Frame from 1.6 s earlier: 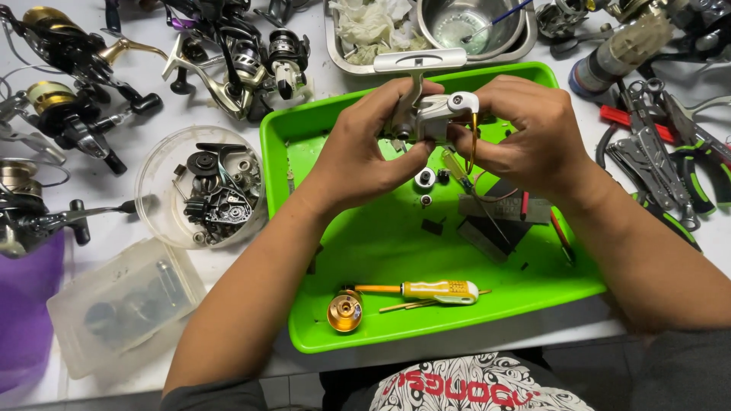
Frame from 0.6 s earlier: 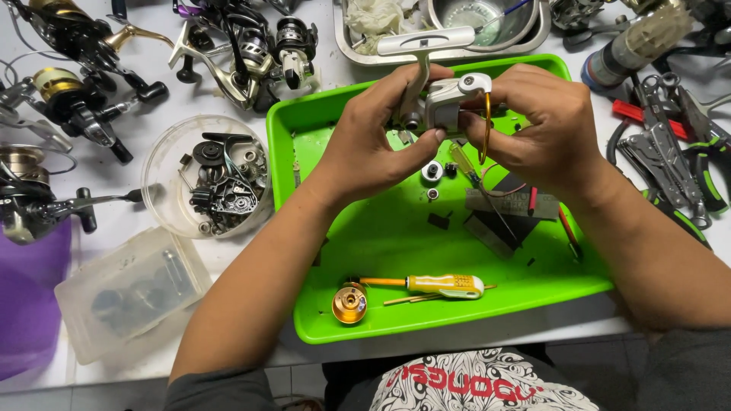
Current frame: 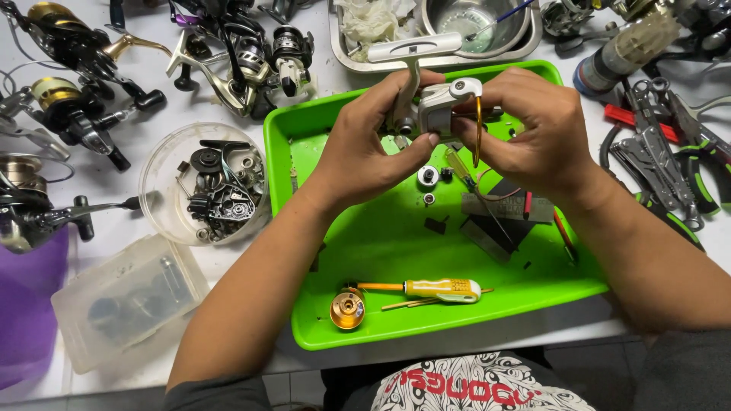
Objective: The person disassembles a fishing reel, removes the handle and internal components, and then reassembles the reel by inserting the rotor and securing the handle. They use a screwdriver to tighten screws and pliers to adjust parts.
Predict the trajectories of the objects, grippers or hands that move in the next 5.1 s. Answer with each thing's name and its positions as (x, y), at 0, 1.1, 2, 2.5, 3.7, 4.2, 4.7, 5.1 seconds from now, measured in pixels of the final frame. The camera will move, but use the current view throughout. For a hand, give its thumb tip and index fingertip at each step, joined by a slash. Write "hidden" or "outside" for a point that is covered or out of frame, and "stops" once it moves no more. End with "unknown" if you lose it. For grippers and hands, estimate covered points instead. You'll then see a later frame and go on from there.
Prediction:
left hand: (432, 136)/(439, 85) (432, 139)/(441, 87) (431, 139)/(440, 87) (428, 140)/(440, 93) (436, 136)/(440, 85) (433, 136)/(436, 92) (433, 136)/(425, 109) (431, 138)/(435, 101)
right hand: (454, 117)/(461, 105) (461, 127)/(466, 114) (453, 121)/(466, 114) (454, 125)/(468, 116) (450, 127)/(466, 122) (455, 128)/(464, 116) stops

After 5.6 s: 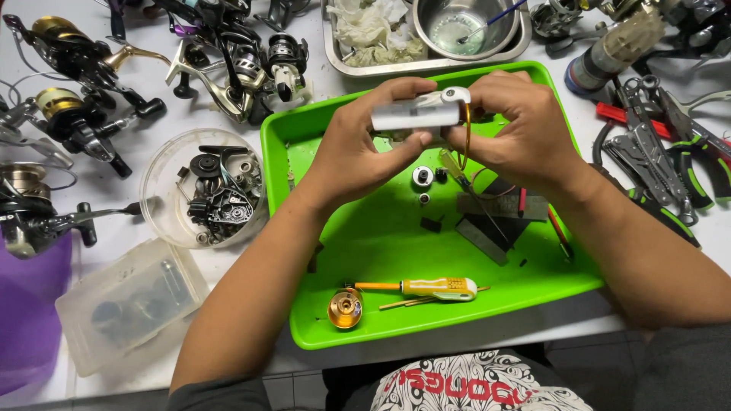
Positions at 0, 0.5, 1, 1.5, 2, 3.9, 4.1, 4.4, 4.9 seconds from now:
silver spinning reel with gold bail: (425, 116) (426, 121) (422, 118) (430, 118) (422, 120) (305, 58) (325, 60) (346, 65) (343, 73)
left hand: (426, 138)/(433, 91) (434, 148)/(438, 96) (426, 124)/(426, 88) (432, 136)/(432, 94) (424, 122)/(423, 76) (285, 62)/(286, 23) (306, 60)/(308, 28) (326, 65)/(338, 34) (322, 75)/(339, 42)

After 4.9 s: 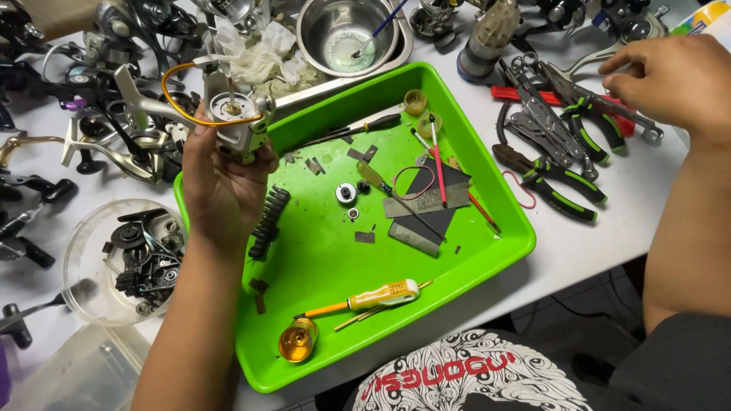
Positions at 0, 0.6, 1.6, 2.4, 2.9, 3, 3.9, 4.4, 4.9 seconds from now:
silver spinning reel with gold bail: (232, 119) (234, 120) (253, 122) (282, 135) (276, 130) (273, 130) (291, 156) (288, 147) (288, 148)
steel offset ring wrench: (556, 119) (556, 121) (604, 112) (325, 135) (313, 143) (312, 142) (324, 152) stops
left hand: (207, 128)/(222, 89) (210, 132)/(219, 87) (235, 134)/(242, 86) (267, 144)/(269, 102) (268, 146)/(263, 99) (267, 146)/(260, 99) (272, 158)/(309, 121) (272, 157)/(282, 108) (269, 151)/(275, 107)
right hand: (615, 78)/(606, 75) (556, 100)/(549, 100) (597, 82)/(585, 70) (377, 126)/(357, 104) (365, 140)/(343, 112) (364, 141)/(340, 111) (375, 140)/(344, 120) (373, 147)/(341, 117) (375, 149)/(339, 125)

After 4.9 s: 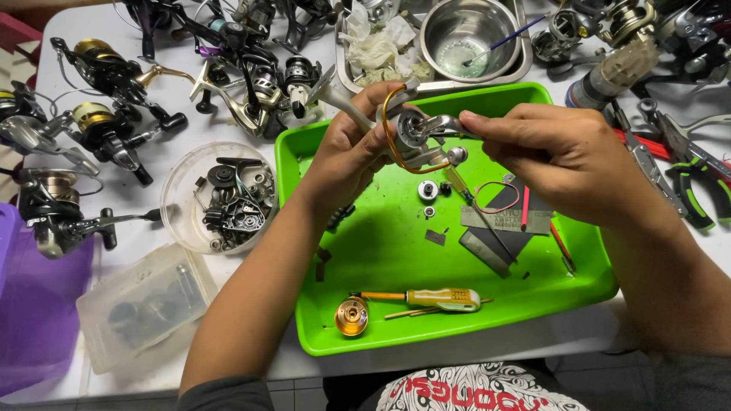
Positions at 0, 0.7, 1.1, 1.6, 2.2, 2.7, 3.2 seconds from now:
silver spinning reel with gold bail: (404, 131) (396, 148) (398, 163) (399, 177) (399, 183) (404, 162) (386, 110)
steel offset ring wrench: (488, 134) (471, 149) (474, 164) (475, 177) (475, 182) (508, 140) outside
left hand: (391, 129)/(401, 91) (384, 116)/(419, 122) (393, 128)/(426, 144) (398, 144)/(427, 162) (401, 149)/(425, 170) (400, 132)/(431, 150) (369, 104)/(393, 81)
right hand: (491, 152)/(466, 120) (473, 163)/(453, 139) (476, 173)/(455, 153) (482, 184)/(457, 166) (483, 189)/(459, 174) (522, 156)/(506, 123) outside

